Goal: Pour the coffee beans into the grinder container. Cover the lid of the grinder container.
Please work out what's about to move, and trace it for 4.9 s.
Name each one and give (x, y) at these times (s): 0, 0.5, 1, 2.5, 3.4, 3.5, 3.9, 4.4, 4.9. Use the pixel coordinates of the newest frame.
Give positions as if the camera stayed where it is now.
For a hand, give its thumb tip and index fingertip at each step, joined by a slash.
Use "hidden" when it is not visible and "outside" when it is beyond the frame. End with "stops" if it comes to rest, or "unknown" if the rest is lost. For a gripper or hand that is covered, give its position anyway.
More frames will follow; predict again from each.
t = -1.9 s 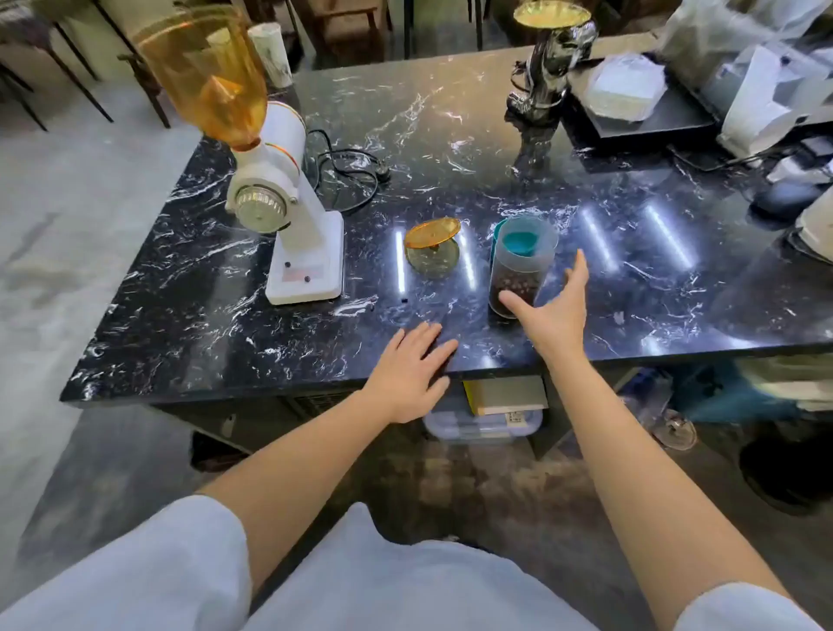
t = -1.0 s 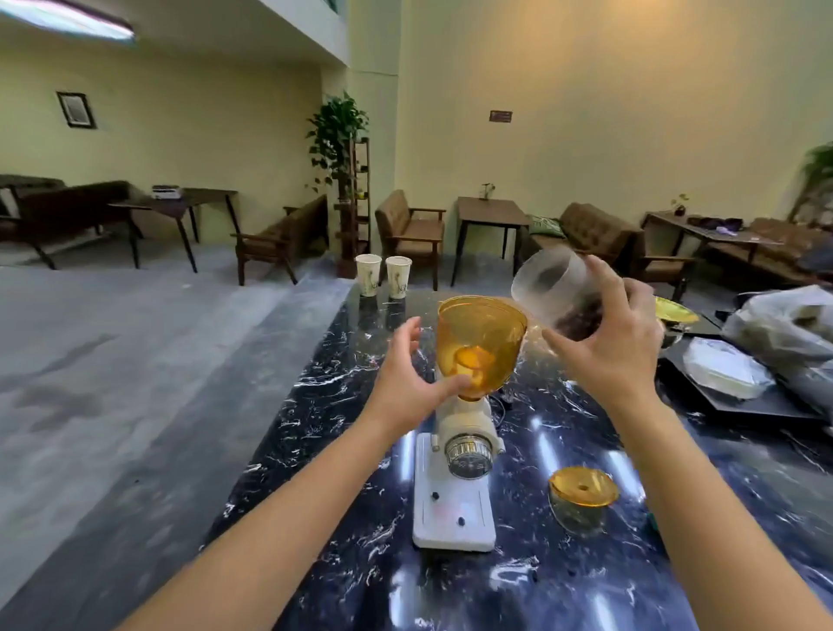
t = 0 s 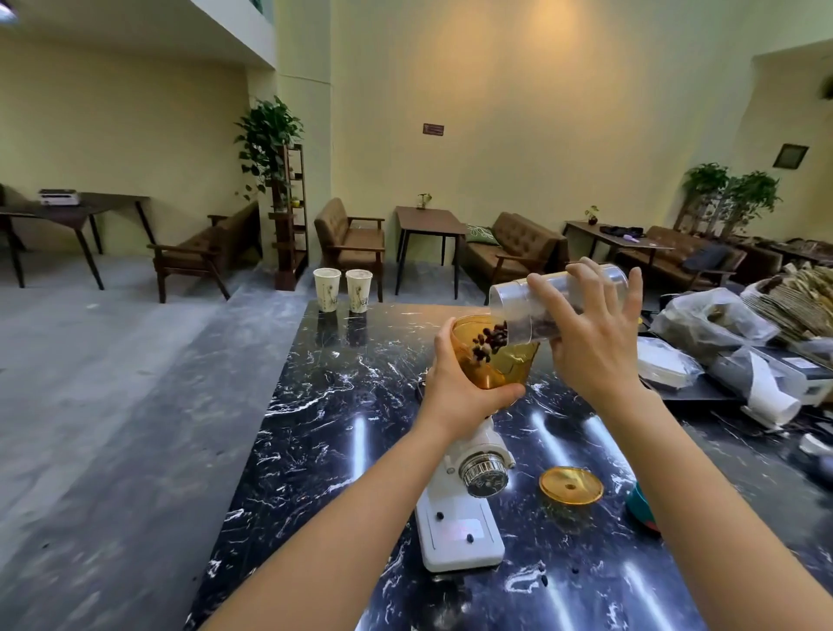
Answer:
clear plastic cup of coffee beans: (554, 304) (548, 308) (678, 514) hidden hidden hidden hidden (680, 548) (680, 548)
amber grinder lid: (571, 485) (571, 485) (571, 485) (491, 326) (491, 338) stops
left hand: (525, 390)/(460, 318) (524, 390)/(460, 318) (510, 382)/(455, 329) (521, 376)/(462, 324) (517, 388)/(454, 322) (517, 388)/(453, 323) (520, 388)/(453, 323) (518, 390)/(452, 324) (551, 422)/(551, 385)
right hand: (563, 327)/(541, 272) (540, 340)/(576, 275) (651, 521)/(704, 498) (506, 372)/(492, 349) (497, 324)/(489, 315) (502, 313)/(497, 305) (505, 314)/(500, 305) (493, 322)/(490, 301) (730, 471)/(721, 454)

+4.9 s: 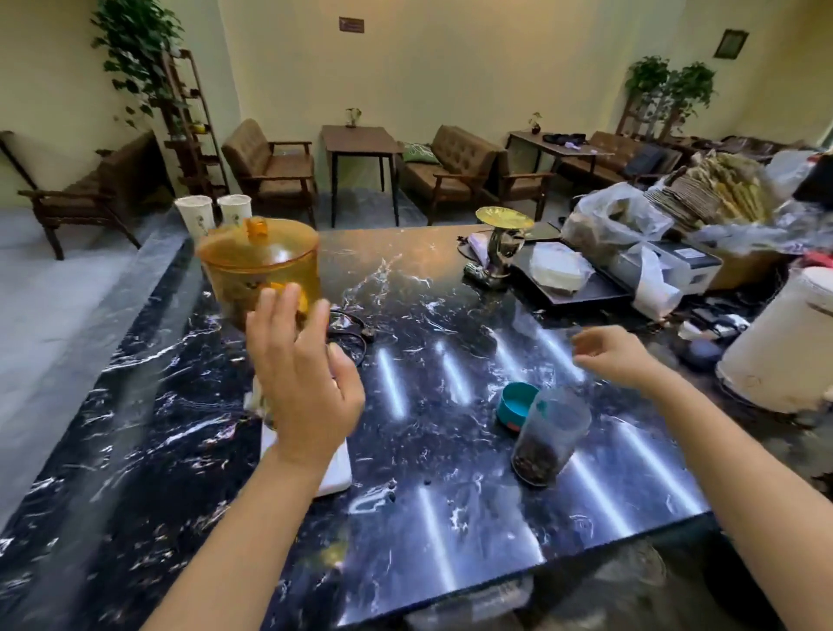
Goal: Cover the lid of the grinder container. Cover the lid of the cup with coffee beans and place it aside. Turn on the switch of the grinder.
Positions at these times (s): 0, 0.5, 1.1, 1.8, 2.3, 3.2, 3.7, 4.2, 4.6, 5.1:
clear plastic cup of coffee beans: (548, 438) (515, 437) (517, 428) (431, 428) (482, 390) (646, 326) hidden hidden hidden hidden
teal cup lid: (519, 406) (521, 402) (602, 392) (504, 373) (511, 353) (673, 296) hidden hidden hidden hidden
left hand: (330, 341)/(314, 297) (576, 458)/(537, 410) (592, 454)/(552, 398) (495, 429)/(470, 381) (523, 400)/(490, 351) (590, 418)/(557, 372) (559, 515)/(557, 533) (314, 511)/(305, 489) (311, 451)/(287, 434) (291, 449)/(288, 446)
right hand: (576, 366)/(573, 351) (527, 432)/(520, 387) (588, 371)/(576, 373) (480, 356)/(471, 365) (527, 341)/(513, 328) (657, 313)/(689, 295) (501, 465)/(489, 451) (380, 494)/(392, 498) (402, 492)/(389, 489) (404, 482)/(397, 482)

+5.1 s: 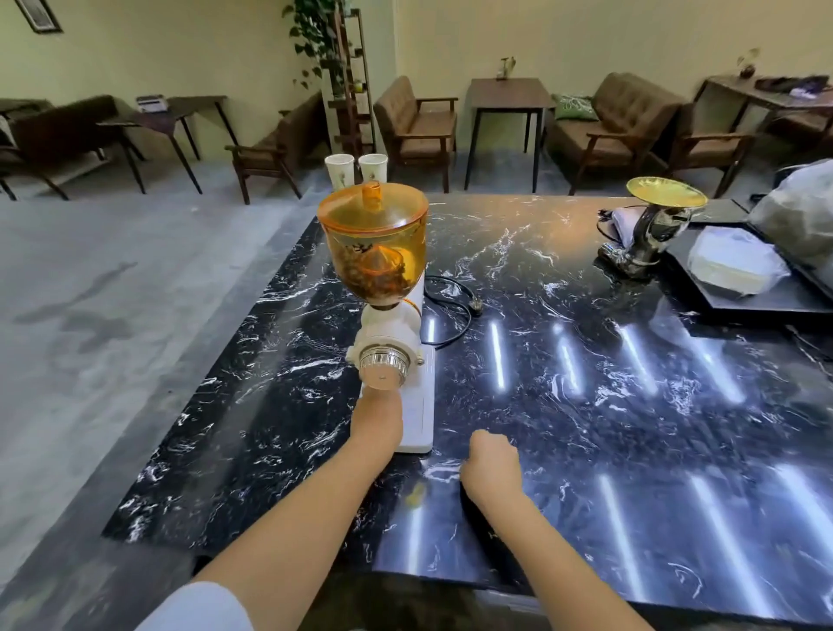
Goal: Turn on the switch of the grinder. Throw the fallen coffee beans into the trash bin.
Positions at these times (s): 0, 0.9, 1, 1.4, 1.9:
left hand: (383, 403)/(382, 399) (171, 598)/(135, 623) (109, 624)/outside outside (182, 558)/(189, 557)
right hand: (482, 465)/(475, 463) (191, 551)/(206, 573) (121, 590)/(130, 612) (81, 589)/(80, 601) (208, 547)/(205, 552)

